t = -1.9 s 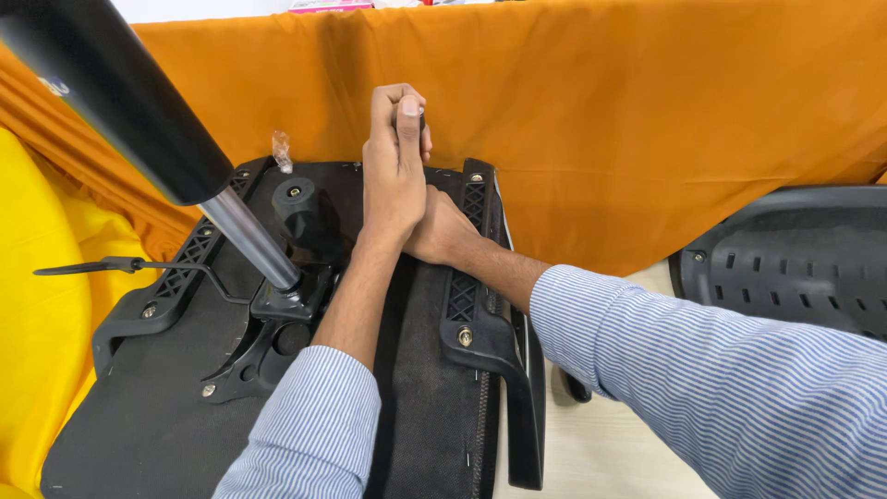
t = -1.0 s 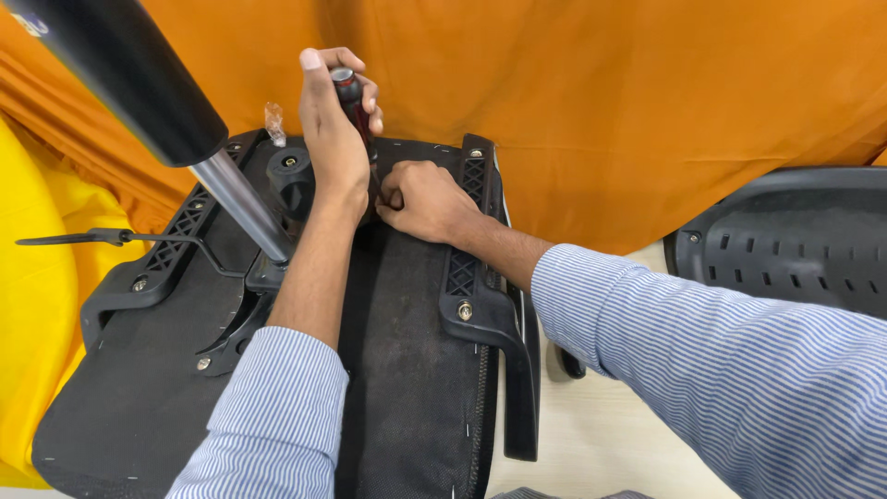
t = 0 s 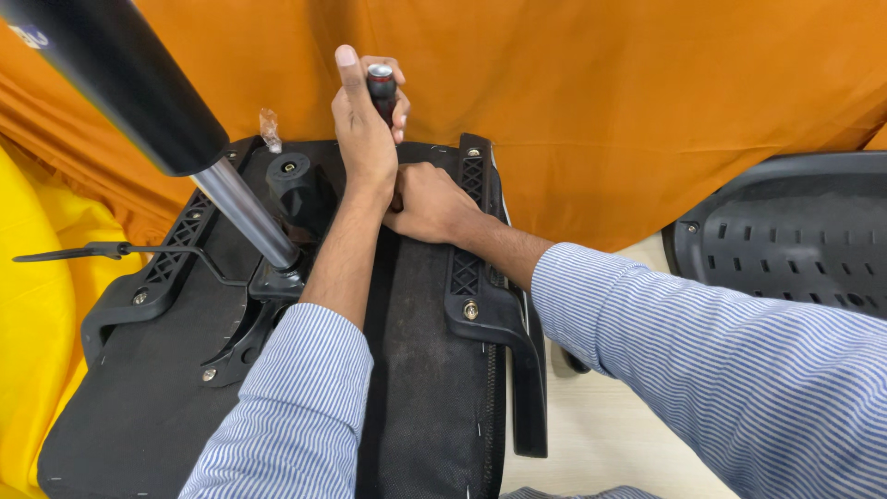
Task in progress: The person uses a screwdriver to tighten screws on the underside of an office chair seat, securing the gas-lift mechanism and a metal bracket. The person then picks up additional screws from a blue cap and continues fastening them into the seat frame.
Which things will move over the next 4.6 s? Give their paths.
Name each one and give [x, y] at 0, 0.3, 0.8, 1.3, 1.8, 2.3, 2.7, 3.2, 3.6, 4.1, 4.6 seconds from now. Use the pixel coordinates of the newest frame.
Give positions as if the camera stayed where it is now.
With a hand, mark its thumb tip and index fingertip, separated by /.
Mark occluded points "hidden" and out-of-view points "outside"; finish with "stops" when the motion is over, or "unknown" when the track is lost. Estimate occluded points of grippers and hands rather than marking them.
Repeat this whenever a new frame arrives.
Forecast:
red and black screwdriver: [385, 108] [404, 118] [350, 108] [348, 101] [359, 136] [390, 115] [375, 132] [358, 138] [374, 133] [363, 139] [404, 106]
left hand: [343, 63]/[402, 88] [364, 63]/[422, 101] [364, 63]/[356, 88] [365, 64]/[360, 82] [333, 81]/[346, 78] [376, 71]/[395, 77] [357, 79]/[362, 97] [321, 76]/[346, 77] [343, 72]/[382, 94] [343, 61]/[361, 98] [380, 53]/[408, 93]

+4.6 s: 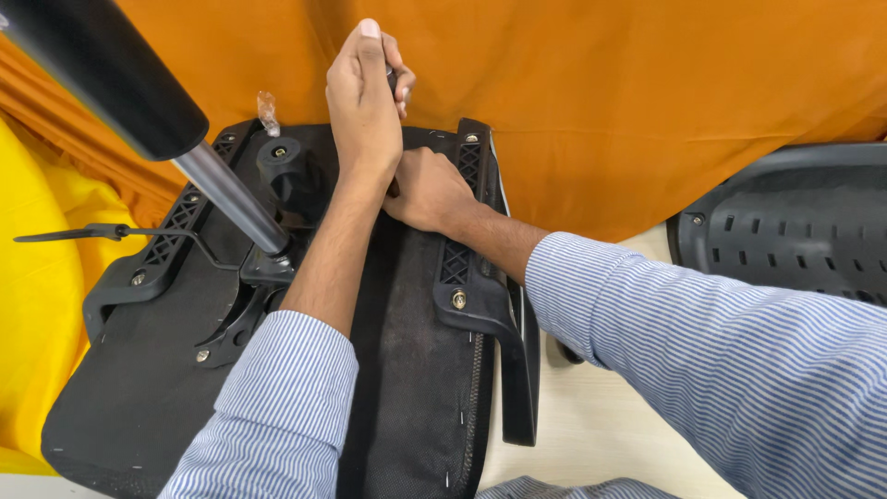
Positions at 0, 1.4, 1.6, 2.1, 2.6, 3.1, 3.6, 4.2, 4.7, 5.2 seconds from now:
red and black screwdriver: [392, 86] [343, 119] [360, 108] [378, 82] [389, 91] [362, 117] [352, 107] [360, 128] stops
left hand: [367, 30]/[397, 73] [316, 19]/[324, 74] [324, 14]/[349, 56] [345, 12]/[387, 94] [375, 21]/[392, 89] [334, 23]/[361, 100] [336, 89]/[358, 85] [375, 204]/[372, 187] [372, 196]/[374, 189] [373, 195]/[375, 192]
right hand: [386, 195]/[402, 195] [381, 199]/[391, 195] [383, 200]/[391, 195] [381, 199]/[399, 194] [401, 218]/[394, 202] [389, 189]/[389, 179] [329, 121]/[303, 91] [373, 135]/[355, 125] [368, 127]/[369, 119] [381, 125]/[385, 116]

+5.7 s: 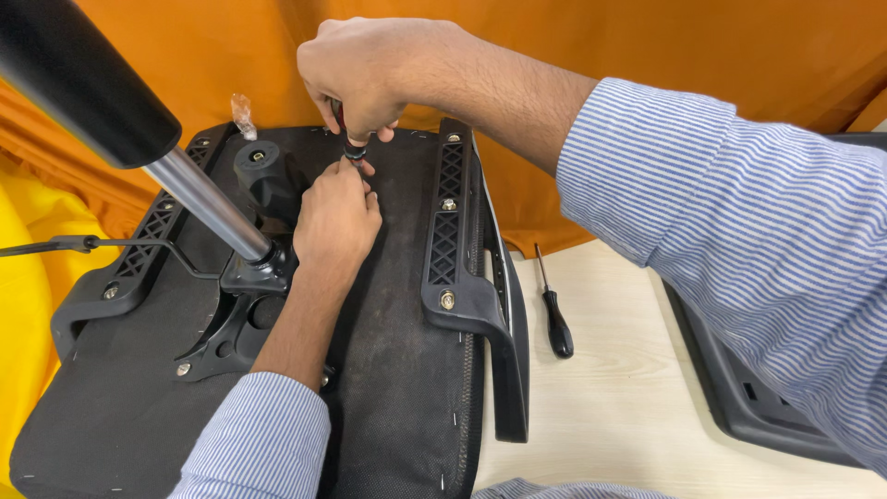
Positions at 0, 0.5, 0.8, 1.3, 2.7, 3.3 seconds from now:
left hand: [372, 196]/[362, 173] [365, 200]/[368, 184] [364, 199]/[367, 182] [374, 191]/[364, 176] [367, 142]/[312, 96] [372, 200]/[354, 176]
right hand: [368, 128]/[358, 120] [364, 127]/[369, 120] [371, 129]/[375, 124] [379, 133]/[388, 131] [348, 135]/[357, 129] [356, 131]/[364, 123]

